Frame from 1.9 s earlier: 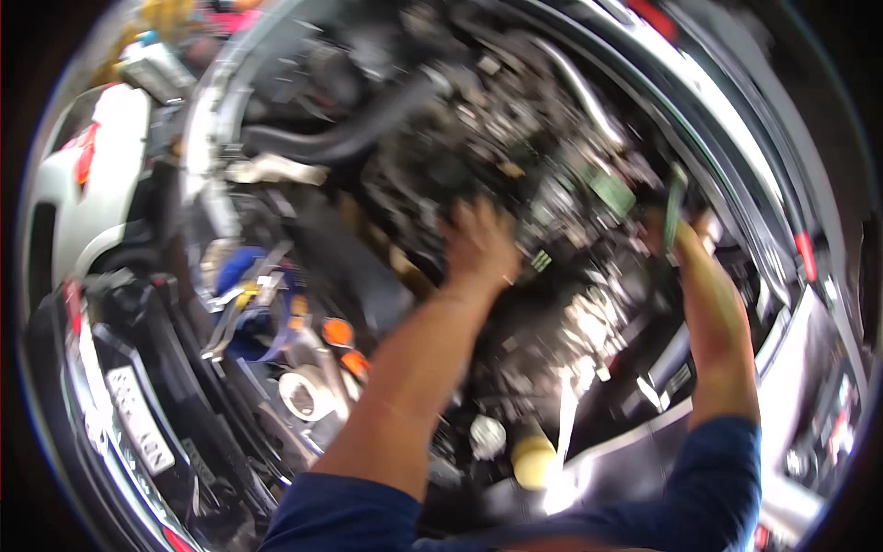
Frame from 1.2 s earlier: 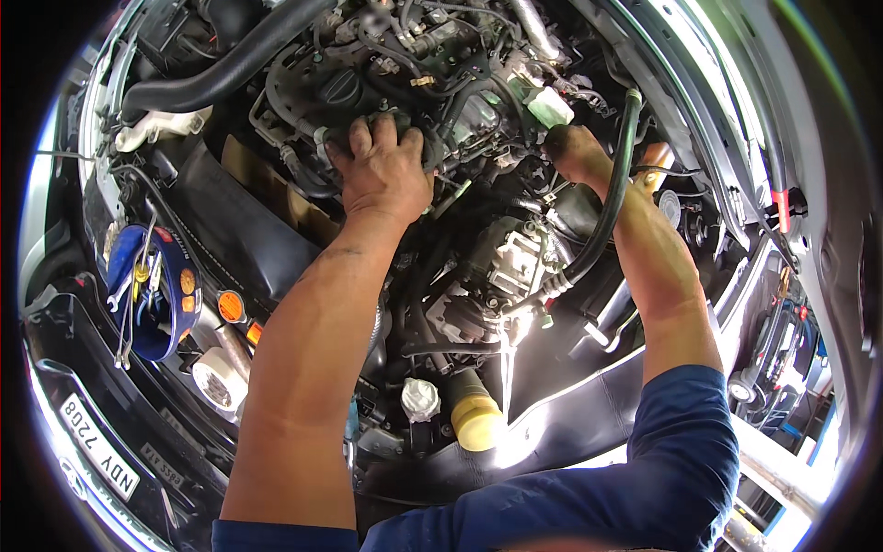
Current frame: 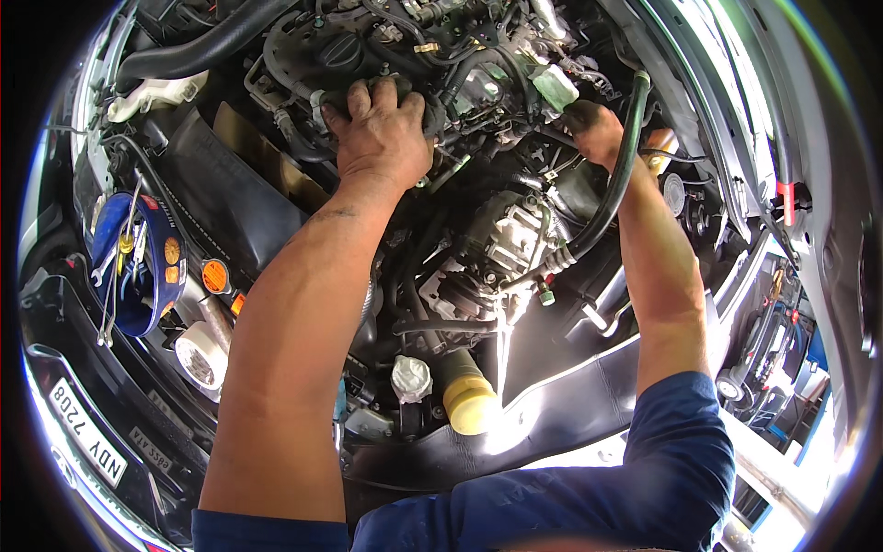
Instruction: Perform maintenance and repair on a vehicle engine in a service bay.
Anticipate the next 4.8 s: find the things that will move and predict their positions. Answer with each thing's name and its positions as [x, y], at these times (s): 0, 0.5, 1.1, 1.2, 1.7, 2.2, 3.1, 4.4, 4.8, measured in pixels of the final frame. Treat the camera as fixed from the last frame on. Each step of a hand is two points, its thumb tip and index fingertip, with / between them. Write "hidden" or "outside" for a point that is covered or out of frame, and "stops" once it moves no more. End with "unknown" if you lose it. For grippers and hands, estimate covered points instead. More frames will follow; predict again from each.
dark greasy rag: [408, 103] [378, 78] [434, 491] [399, 493] [321, 416] stops
left hand: [424, 139]/[407, 97] [397, 95]/[369, 63] [449, 520]/[429, 501] [423, 520]/[405, 498] [260, 412]/[226, 396] [163, 260]/[171, 227] [109, 253]/[114, 239] [413, 146]/[383, 93] [416, 140]/[390, 88]
right hand: [565, 119]/[566, 115] [615, 288]/[618, 267] [462, 516]/[400, 457] [419, 529]/[379, 474] [379, 453]/[380, 434] [403, 474]/[412, 449] [365, 487]/[365, 457] [570, 209]/[571, 208] [544, 155]/[547, 140]

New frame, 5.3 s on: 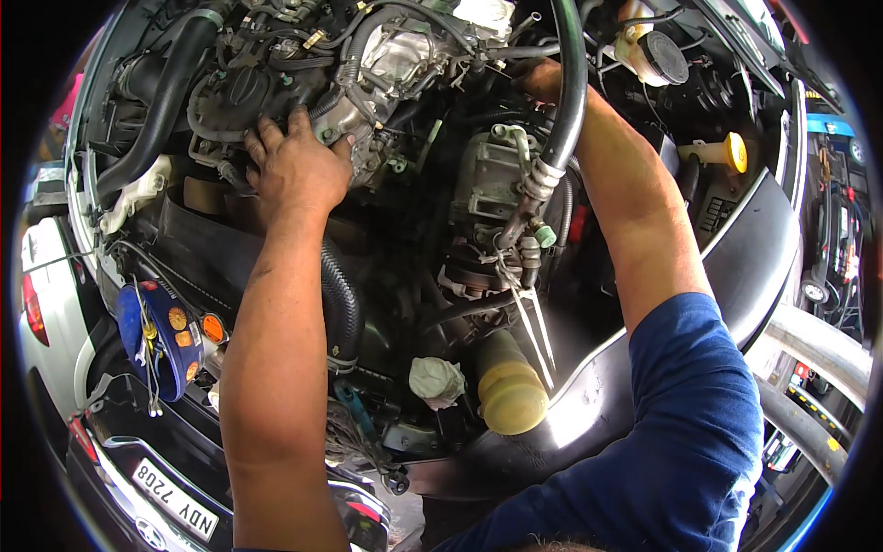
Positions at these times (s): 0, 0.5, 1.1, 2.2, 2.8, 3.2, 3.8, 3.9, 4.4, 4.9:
long metal socket wrench: hidden hidden hidden hidden [733, 311] [216, 373] [329, 399] [346, 401] [425, 408] [641, 216]
left hand: [341, 139]/[293, 106] [345, 139]/[295, 105] [354, 133]/[306, 96] [356, 119]/[330, 89] [164, 295]/[161, 287] [283, 434]/[269, 426] [364, 447]/[341, 440] [353, 444]/[329, 433] [356, 438]/[322, 422] [346, 395]/[298, 372]
right hand: [510, 75]/[504, 71] [517, 78]/[512, 70] [528, 81]/[515, 75] [588, 82]/[581, 56] [694, 320]/[688, 301] [242, 384]/[226, 364] [279, 404]/[253, 353] [340, 432]/[305, 382] [436, 387]/[422, 356] [658, 225]/[659, 215]

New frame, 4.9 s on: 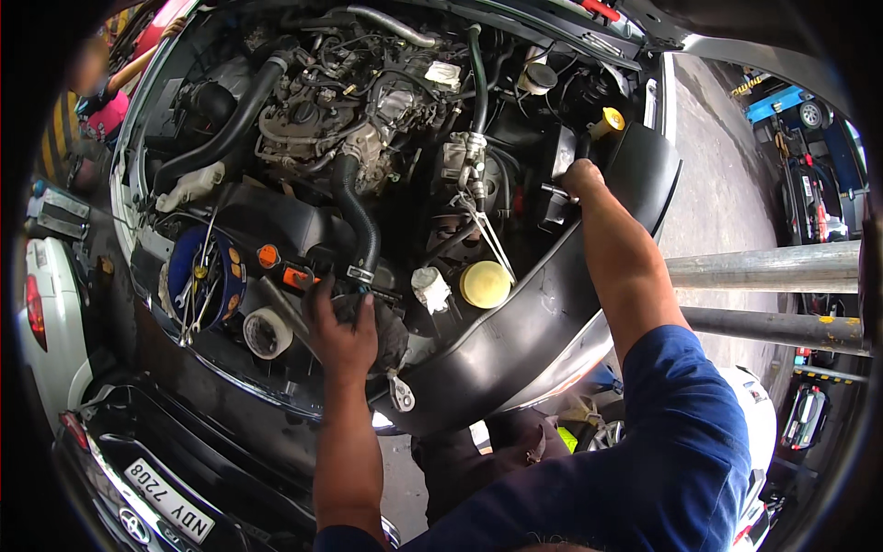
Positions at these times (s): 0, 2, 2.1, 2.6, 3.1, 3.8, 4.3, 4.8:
left hand: [360, 298]/[328, 278] [362, 143]/[328, 131] [367, 138]/[335, 126] [365, 149]/[335, 139] [367, 150]/[334, 141] [372, 149]/[338, 139] [362, 153]/[328, 140] [364, 150]/[334, 134]
right hand: [567, 191]/[569, 186] [468, 121]/[469, 96] [484, 109]/[478, 87] [491, 134]/[491, 129] [474, 134]/[473, 132] [461, 136]/[460, 137] [443, 117]/[443, 124] [464, 123]/[462, 123]

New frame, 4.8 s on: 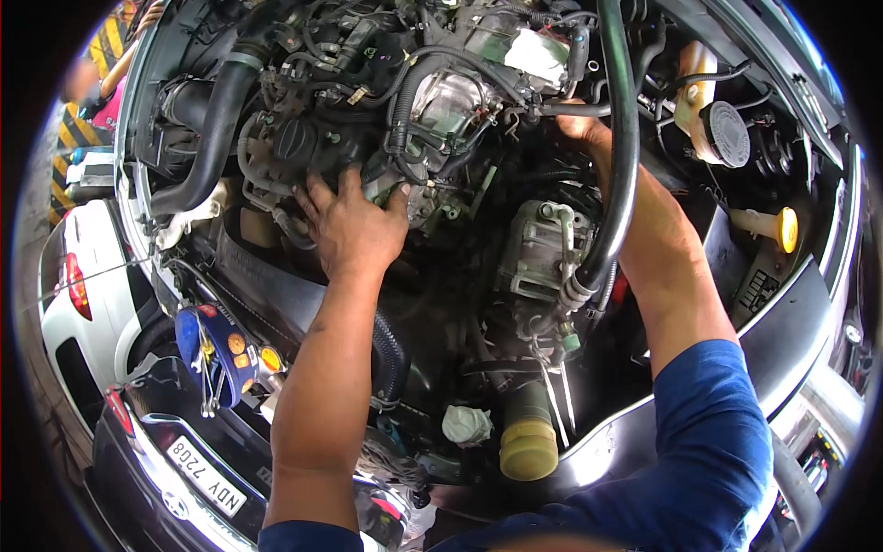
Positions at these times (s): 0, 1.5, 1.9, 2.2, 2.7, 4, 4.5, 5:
long metal socket wrench: hidden [575, 128] [586, 135] [600, 165] [627, 235] hidden [538, 135] hidden
right hand: [556, 110]/[553, 109] [574, 131]/[566, 123] [599, 129]/[588, 123] [621, 155]/[620, 149] [626, 196]/[621, 233] [550, 120]/[545, 111] [530, 139]/[517, 108] [520, 140]/[513, 128]

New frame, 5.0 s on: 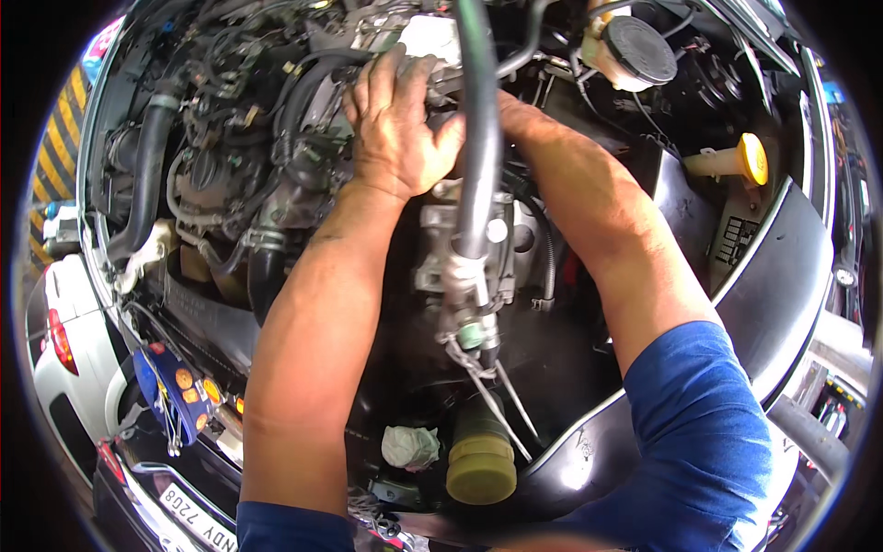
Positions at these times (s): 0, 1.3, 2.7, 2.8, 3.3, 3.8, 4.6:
long metal socket wrench: hidden hidden hidden hidden hidden [519, 101] [732, 282]
left hand: [470, 116]/[435, 61] [446, 75]/[444, 55] [457, 114]/[437, 108] [460, 92]/[443, 82] [479, 59]/[446, 54] [307, 225]/[259, 184] [405, 389]/[339, 336]
right hand: [460, 126]/[453, 116] [463, 115]/[458, 109] [460, 123]/[457, 107] [453, 123]/[449, 100] [456, 125]/[449, 96] [511, 119]/[496, 92] [745, 376]/[746, 324]

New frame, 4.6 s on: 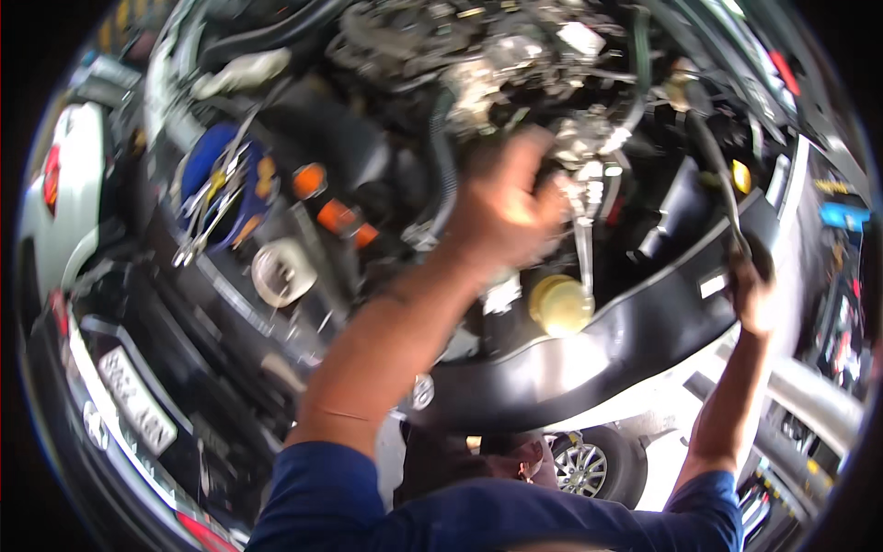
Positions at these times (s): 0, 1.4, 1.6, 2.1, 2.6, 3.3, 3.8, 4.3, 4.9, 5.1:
long metal socket wrench: [720, 179] [219, 144] stops
left hand: [565, 184]/[537, 138] [361, 91]/[309, 62] [478, 90]/[433, 39] [448, 99]/[421, 56] [457, 94]/[426, 53] unknown
right hand: [731, 248]/[727, 238] [598, 123]/[595, 111] [600, 93]/[592, 90] [543, 99]/[556, 105] [556, 92]/[562, 98] [538, 112]/[544, 113] [541, 122]/[543, 115] [555, 104]/[556, 89] [558, 110]/[557, 92] [533, 103]/[530, 86]

